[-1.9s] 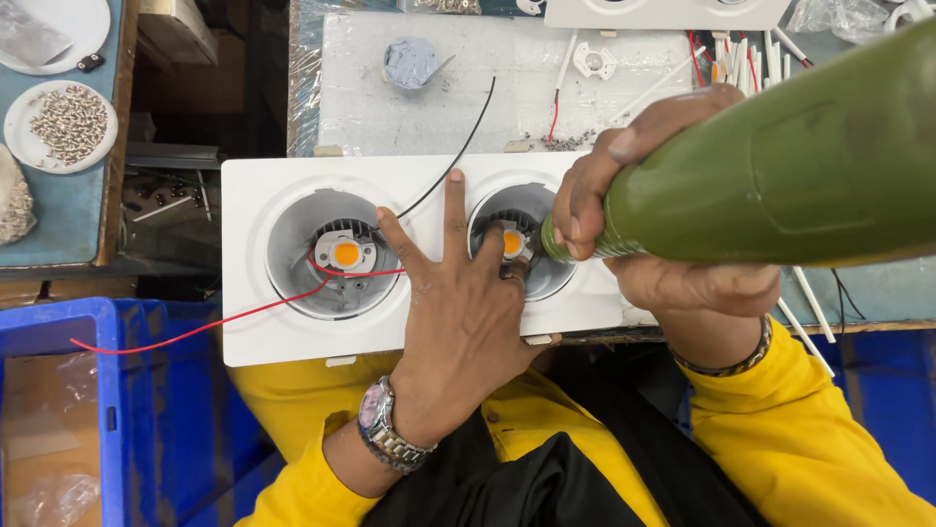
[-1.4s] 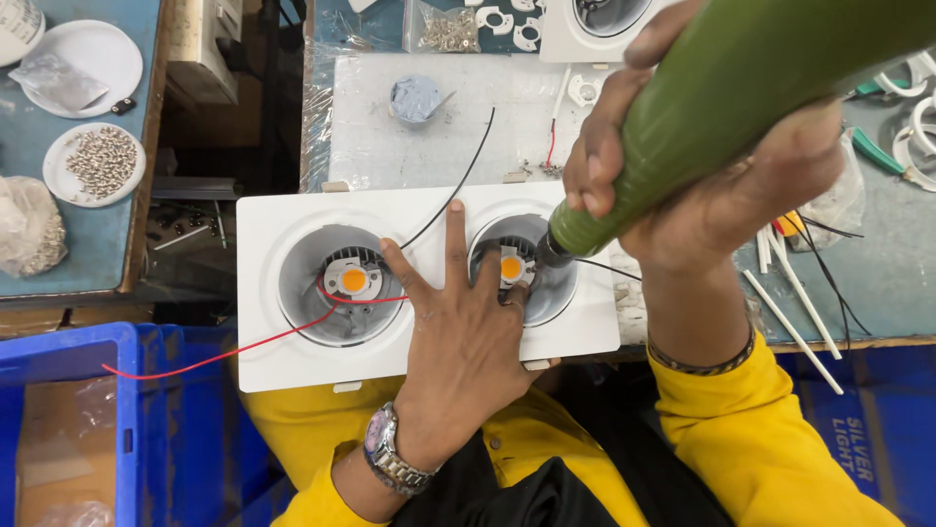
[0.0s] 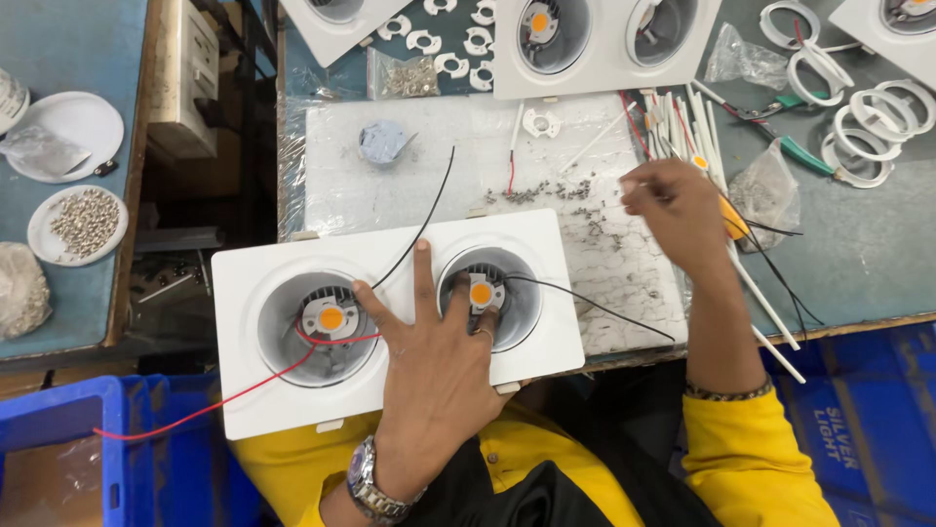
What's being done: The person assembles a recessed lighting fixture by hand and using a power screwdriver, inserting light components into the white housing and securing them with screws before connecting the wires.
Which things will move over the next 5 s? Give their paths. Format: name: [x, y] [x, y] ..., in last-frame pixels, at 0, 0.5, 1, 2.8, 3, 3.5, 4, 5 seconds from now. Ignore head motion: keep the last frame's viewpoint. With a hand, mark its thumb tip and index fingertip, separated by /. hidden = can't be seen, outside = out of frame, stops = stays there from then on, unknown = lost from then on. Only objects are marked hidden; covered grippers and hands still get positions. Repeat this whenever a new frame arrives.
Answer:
green power screwdriver: hidden hidden hidden hidden hidden [590, 150] [597, 164] [593, 230]
left hand: [505, 362]/[484, 316] [535, 382]/[491, 309] [532, 402]/[471, 357] [476, 366]/[430, 320] stops
right hand: [627, 183]/[628, 178] [573, 187]/[578, 183] [572, 195]/[560, 194] [544, 32]/[537, 19] [524, 16]/[513, 20] [652, 187]/[532, 118] [607, 239]/[529, 138] [580, 307]/[493, 203]

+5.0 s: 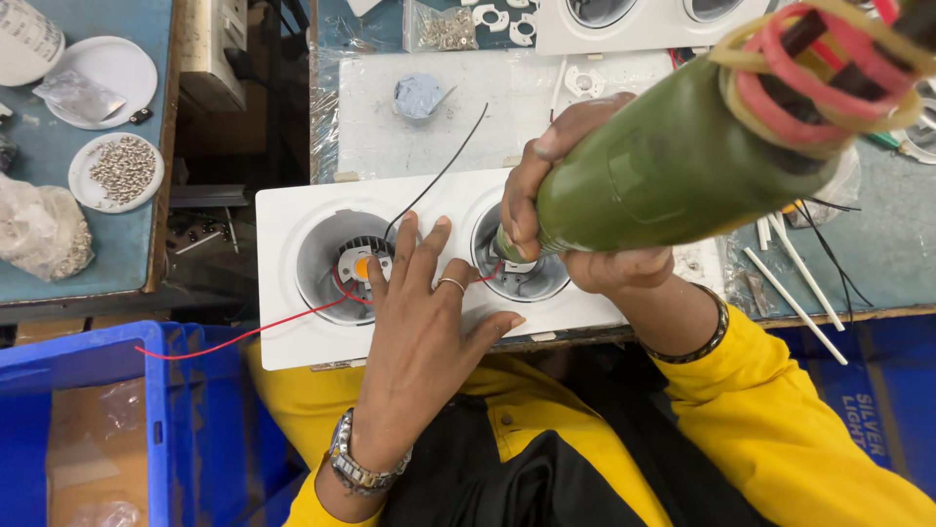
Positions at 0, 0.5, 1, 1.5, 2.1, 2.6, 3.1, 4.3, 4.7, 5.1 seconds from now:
white twin-socket light fixture: [436, 263] [438, 265] [440, 267] [430, 312] [436, 307] [462, 285] [486, 278] [489, 270] stops
green power screwdriver: [673, 164] [647, 101] [656, 92] [796, 140] hidden hidden hidden hidden hidden hidden
red and black wire pair: [614, 257] [614, 257] [614, 257] [614, 257] [614, 257] [614, 257] [510, 302] [600, 284] stops
left hand: [513, 319]/[465, 277] [515, 323]/[468, 277] [515, 324]/[471, 279] [522, 294]/[537, 175] [547, 240]/[578, 189] [577, 223]/[543, 166] [590, 186]/[558, 144] [577, 177]/[551, 128] [567, 169]/[542, 113] [572, 173]/[546, 127]
right hand: [655, 246]/[553, 139] [642, 189]/[570, 70] [699, 165]/[592, 59] outside/[775, 90] [722, 100]/[738, 49] [600, 230]/[589, 207] [545, 233]/[571, 218] [673, 353]/[670, 351] [676, 347]/[664, 325] [649, 359]/[646, 345]

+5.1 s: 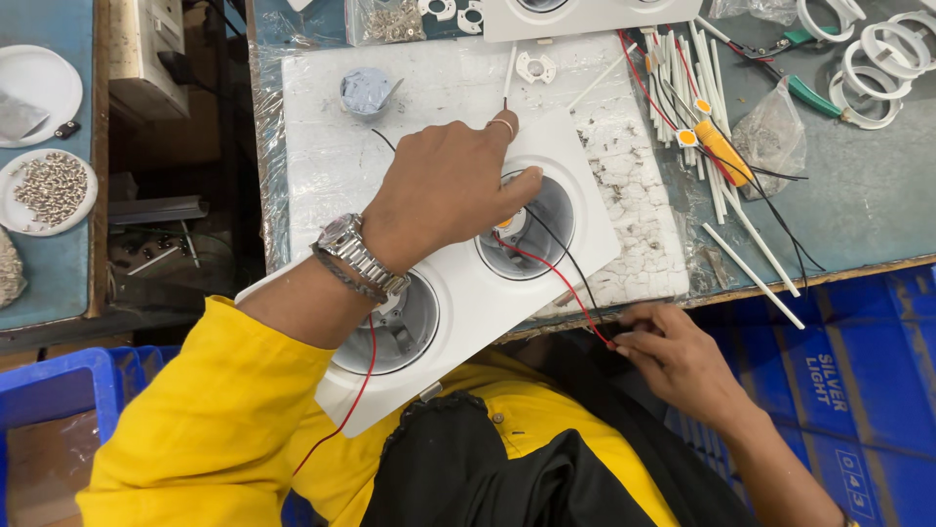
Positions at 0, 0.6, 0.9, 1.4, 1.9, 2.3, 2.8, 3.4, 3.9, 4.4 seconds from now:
white twin-socket light fixture: [450, 272] [455, 273] [452, 269] [451, 272] [455, 272] [457, 273] [457, 267] [456, 265] [443, 250] [440, 258]
red and black wire pair: [567, 275] [569, 277] [562, 222] [519, 239] [518, 247] [514, 250] [515, 248] [505, 243] [498, 224] [500, 227]
left hand: [531, 174]/[502, 128] [537, 176]/[504, 134] [542, 160]/[506, 140] [537, 156]/[504, 145] [536, 158]/[507, 138] [539, 159]/[509, 138] [550, 171]/[506, 140] [543, 167]/[501, 120] [514, 171]/[490, 111] [505, 170]/[494, 109]
right hand: [626, 351]/[622, 337] [607, 365]/[608, 354] [592, 276]/[600, 267] [531, 242]/[522, 237] [530, 250]/[518, 245] [531, 247]/[515, 240] [529, 250]/[521, 248] [522, 249]/[520, 243] [566, 258]/[563, 244] [526, 299]/[524, 319]

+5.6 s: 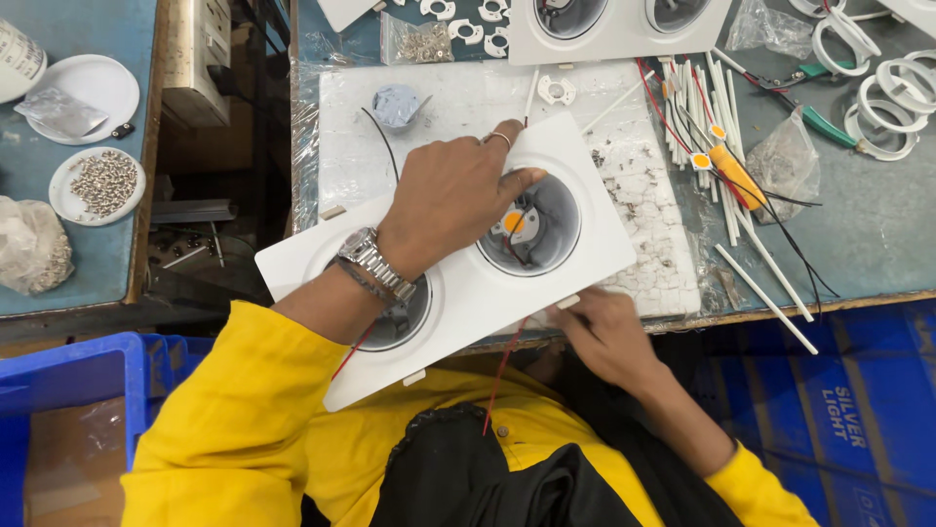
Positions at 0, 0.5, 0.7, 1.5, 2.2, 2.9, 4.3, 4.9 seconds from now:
white twin-socket light fixture: [453, 261] [464, 266] [466, 255] [541, 234] [548, 233] [550, 233] [556, 242] [557, 246]
red and black wire pair: [515, 337] [595, 369] stops
red and black wire pair: [352, 351] [352, 351] [352, 351] [352, 351] [352, 351] [526, 285] [532, 308] [484, 282]
left hand: [538, 173]/[510, 123] [558, 195]/[535, 150] [556, 191]/[536, 134] [469, 221]/[419, 172] [486, 221]/[445, 183] [479, 220]/[439, 182] [489, 231]/[447, 186] [494, 239]/[453, 191]
right hand: [557, 315]/[568, 317] [641, 362]/[643, 346] [610, 255]/[627, 197] [685, 200]/[685, 159] [488, 282]/[488, 261] [618, 287]/[606, 278] [588, 374]/[584, 364] [521, 292]/[494, 288]

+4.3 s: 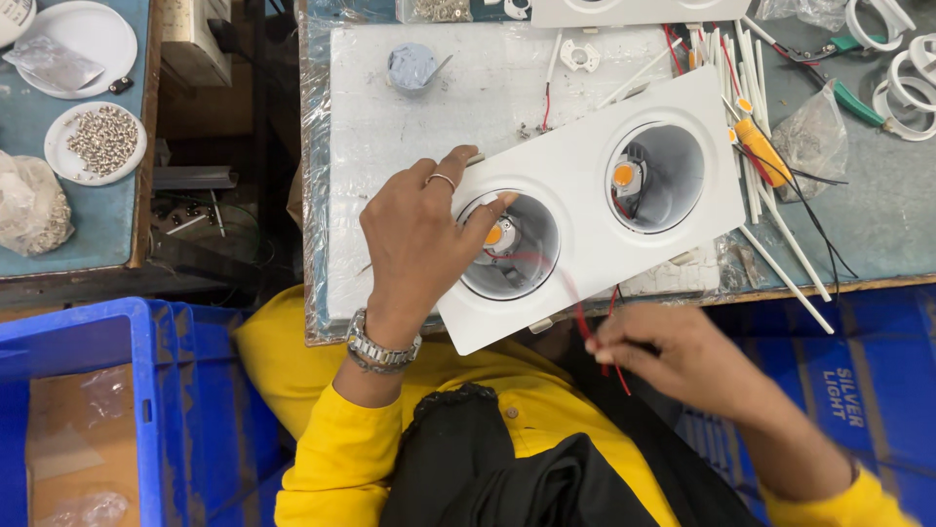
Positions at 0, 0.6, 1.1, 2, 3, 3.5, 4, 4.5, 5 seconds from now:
white twin-socket light fixture: [579, 212] [581, 216] [585, 220] [584, 219] [587, 219] [586, 218] [586, 218] [565, 184] [548, 165]
red and black wire pair: [563, 278] [518, 248] [523, 255] [521, 246] [523, 246] [524, 247] [522, 247] [481, 202] [463, 168]
left hand: [509, 200]/[466, 150] [513, 208]/[473, 155] [516, 215]/[477, 160] [513, 210]/[476, 158] [513, 211]/[477, 161] [514, 211]/[477, 161] [516, 209]/[477, 161] [485, 174]/[453, 118] [477, 276]/[488, 235]
right hand: [603, 350]/[599, 340] [538, 265]/[511, 260] [542, 275]/[510, 270] [526, 275]/[509, 268] [538, 272]/[507, 262] [532, 269]/[508, 262] [527, 271]/[511, 269] [506, 248]/[502, 247] [488, 225]/[486, 224]

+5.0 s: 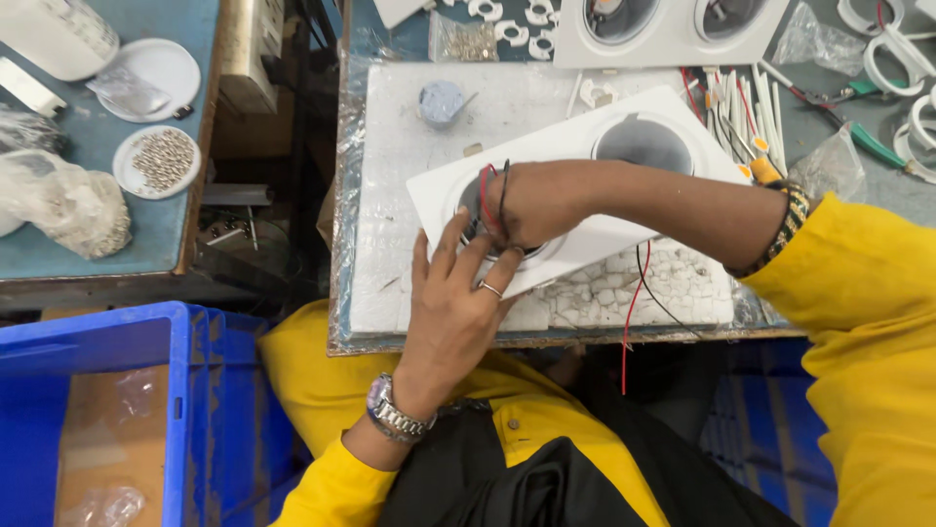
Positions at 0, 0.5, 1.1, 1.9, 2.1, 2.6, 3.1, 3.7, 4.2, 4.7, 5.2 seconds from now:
red and black wire pair: [493, 190] [483, 189] [476, 190] [476, 205] [476, 209] [473, 207] [483, 208] [477, 197] [502, 197] [531, 288] [534, 327]
left hand: [501, 290]/[513, 252] [496, 273]/[505, 245] [501, 268]/[508, 249] [503, 272]/[508, 252] [500, 269]/[507, 254] [498, 272]/[506, 244] [494, 276]/[505, 244] [487, 278]/[499, 250] [501, 277]/[500, 241] [490, 275]/[498, 246] [492, 277]/[494, 246]
right hand: [513, 245]/[511, 244] [520, 243]/[501, 237] [518, 243]/[502, 230] [516, 248]/[504, 247] [516, 250]/[500, 244] [522, 257]/[505, 252] [518, 249]/[496, 249] [508, 243]/[498, 239] [586, 246]/[582, 236] [531, 305]/[527, 314] [554, 392]/[577, 410]

